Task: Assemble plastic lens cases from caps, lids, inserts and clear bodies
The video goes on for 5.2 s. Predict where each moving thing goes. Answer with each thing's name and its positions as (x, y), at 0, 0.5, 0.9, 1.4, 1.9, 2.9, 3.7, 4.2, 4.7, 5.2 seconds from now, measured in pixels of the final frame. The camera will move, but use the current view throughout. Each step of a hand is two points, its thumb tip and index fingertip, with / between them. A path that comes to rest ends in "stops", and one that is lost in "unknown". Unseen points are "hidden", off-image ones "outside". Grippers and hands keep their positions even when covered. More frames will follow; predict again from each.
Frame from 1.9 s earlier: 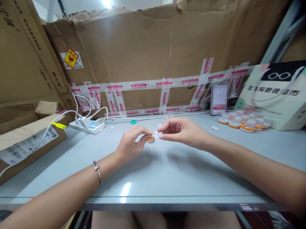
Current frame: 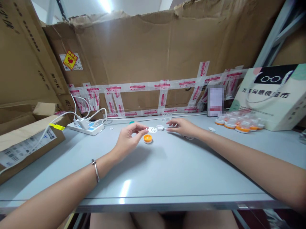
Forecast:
white perforated basket lid: (169, 129) (169, 128) (160, 121) (155, 129) (152, 130) hidden hidden hidden hidden hidden
left hand: (148, 130)/(147, 131) (148, 131)/(148, 131) (149, 133)/(149, 132) (149, 133)/(149, 132) (148, 131)/(148, 132) (151, 131)/(150, 133) (151, 133)/(148, 135) (152, 141)/(148, 136) (155, 143)/(153, 132) (155, 143)/(154, 133)
right hand: (167, 129)/(166, 126) (170, 130)/(167, 127) (162, 126)/(166, 117) (158, 133)/(156, 129) (159, 135)/(152, 134) (160, 137)/(154, 136) (161, 137)/(152, 137) (156, 129)/(153, 127) (151, 135)/(151, 135) (153, 136)/(151, 137)

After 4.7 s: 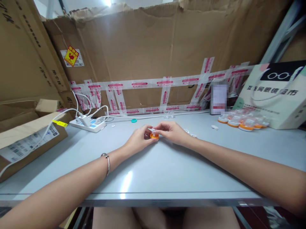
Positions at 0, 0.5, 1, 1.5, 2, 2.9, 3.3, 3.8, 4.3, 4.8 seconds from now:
white lens holder insert: (153, 130) (154, 132) (154, 133) (154, 132) (152, 130) (151, 126) (149, 118) (153, 122) stops
orange lens case cap: (154, 136) (155, 137) (155, 137) (155, 137) (152, 135) (150, 131) (149, 124) (151, 128) stops
clear lens case body: hidden hidden hidden hidden (169, 116) (161, 111) (156, 108) (158, 111) (154, 119) (153, 122)
left hand: (157, 140)/(155, 129) (157, 140)/(156, 131) (153, 138)/(155, 129) (157, 142)/(157, 134) (156, 139)/(152, 129) (153, 136)/(150, 128) (152, 127)/(152, 121) (155, 130)/(159, 125) stops
right hand: (154, 132)/(153, 132) (155, 133)/(154, 134) (154, 135)/(154, 135) (154, 135)/(155, 135) (169, 112)/(168, 110) unknown

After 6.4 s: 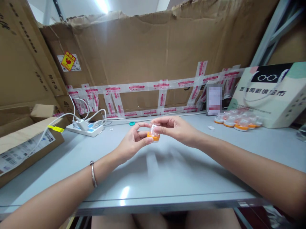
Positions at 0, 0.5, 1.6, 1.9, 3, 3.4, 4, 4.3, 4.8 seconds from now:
white lens holder insert: (154, 130) (152, 124) (148, 126) (168, 111) hidden hidden hidden hidden hidden
orange lens case cap: (153, 137) (151, 131) (147, 132) (165, 115) hidden hidden (213, 120) stops
clear lens case body: (155, 129) (152, 124) (148, 124) (168, 110) hidden hidden (214, 115) stops
small white plastic disc: (111, 129) (111, 129) (111, 129) (111, 129) (112, 127) (127, 122) (160, 141) stops
left hand: (155, 137)/(152, 127) (155, 133)/(145, 121) (154, 136)/(144, 123) (154, 137)/(143, 121) (112, 129)/(113, 129) (125, 124)/(127, 125) (159, 136)/(159, 133) (128, 137)/(129, 136) (111, 133)/(112, 133)
right hand: (152, 128)/(156, 136) (155, 115)/(153, 124) (146, 132)/(147, 124) (165, 116)/(169, 111) (203, 112)/(206, 108) (189, 105)/(188, 102) (168, 136)/(167, 136) (164, 142)/(164, 139) (159, 145)/(159, 143)

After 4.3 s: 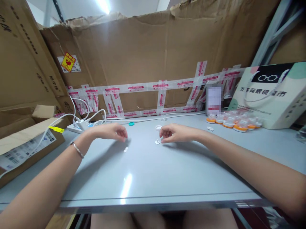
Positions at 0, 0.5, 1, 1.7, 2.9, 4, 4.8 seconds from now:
teal round lid: (131, 124) (131, 124) (131, 124) (131, 124) (157, 143) (155, 143) (153, 142)
left hand: (127, 138)/(128, 137) (111, 133)/(112, 133) (104, 150)/(103, 149) (129, 128)/(127, 127) (158, 148)/(161, 137) (106, 148)/(105, 148) (152, 138)/(151, 140)
right hand: (162, 143)/(162, 140) (158, 145)/(157, 143) (158, 146)/(157, 142) (159, 145)/(158, 141) (162, 139)/(163, 138) (159, 146)/(159, 142) (155, 146)/(154, 141)

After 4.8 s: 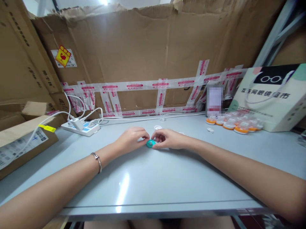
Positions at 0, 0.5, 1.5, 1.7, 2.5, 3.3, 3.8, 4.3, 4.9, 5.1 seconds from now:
left hand: (150, 140)/(149, 141) (151, 141)/(151, 144) (145, 144)/(150, 145) (144, 143)/(150, 143) (144, 145)/(150, 146) (143, 148)/(151, 145) (143, 148)/(152, 146) (142, 149)/(152, 148) (123, 149)/(124, 147) (126, 150)/(125, 149)
right hand: (153, 148)/(152, 142) (153, 149)/(152, 143) (150, 146)/(148, 142) (150, 146)/(148, 142) (150, 147)/(149, 144) (150, 147)/(149, 144) (150, 147)/(149, 145) (150, 147)/(150, 148) (150, 147)/(148, 140) (151, 149)/(146, 138)

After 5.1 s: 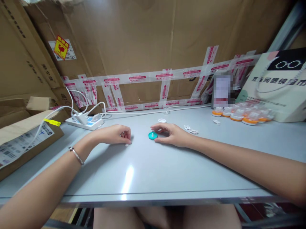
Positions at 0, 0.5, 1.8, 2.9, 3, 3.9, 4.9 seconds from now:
left hand: (130, 143)/(129, 142) (129, 139)/(133, 141) (147, 144)/(153, 145) (132, 138)/(135, 140) (142, 133)/(145, 134) (153, 145)/(153, 135) (153, 144)/(154, 137)
right hand: (155, 141)/(150, 130) (155, 143)/(149, 132) (153, 143)/(149, 135) (155, 130)/(153, 127) (154, 131)/(152, 128) (157, 138)/(157, 140) (158, 140)/(156, 142)

